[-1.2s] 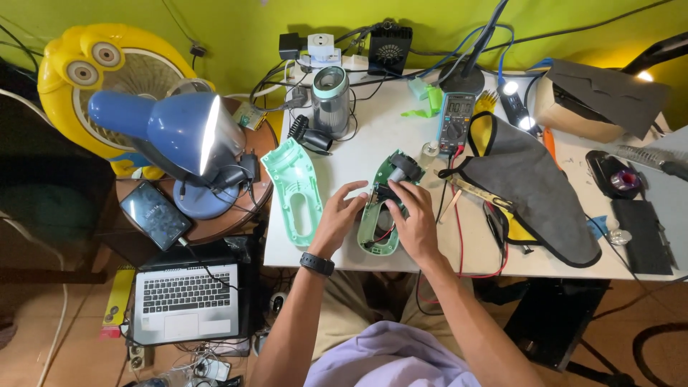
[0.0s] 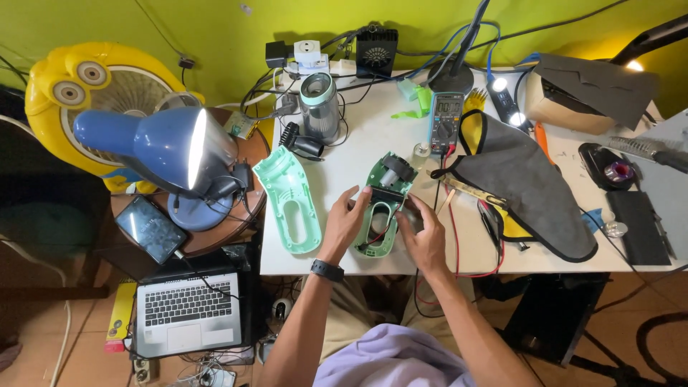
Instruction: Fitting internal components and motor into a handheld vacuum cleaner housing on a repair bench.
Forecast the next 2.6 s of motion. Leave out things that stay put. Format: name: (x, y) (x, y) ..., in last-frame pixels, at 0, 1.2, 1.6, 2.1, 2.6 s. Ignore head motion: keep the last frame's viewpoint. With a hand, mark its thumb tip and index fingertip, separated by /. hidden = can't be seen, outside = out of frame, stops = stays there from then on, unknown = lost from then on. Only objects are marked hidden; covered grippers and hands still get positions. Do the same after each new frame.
green vacuum housing half with motor and wiring: (385, 203) (361, 196) stops
left hand: (368, 186)/(358, 190) (352, 188)/(355, 191) (353, 187)/(350, 187) (375, 189)/(350, 186) (380, 195)/(331, 179)
right hand: (394, 214)/(408, 194) (393, 223)/(396, 219) (395, 232)/(397, 225) (395, 235)/(396, 227) (388, 217)/(391, 210)

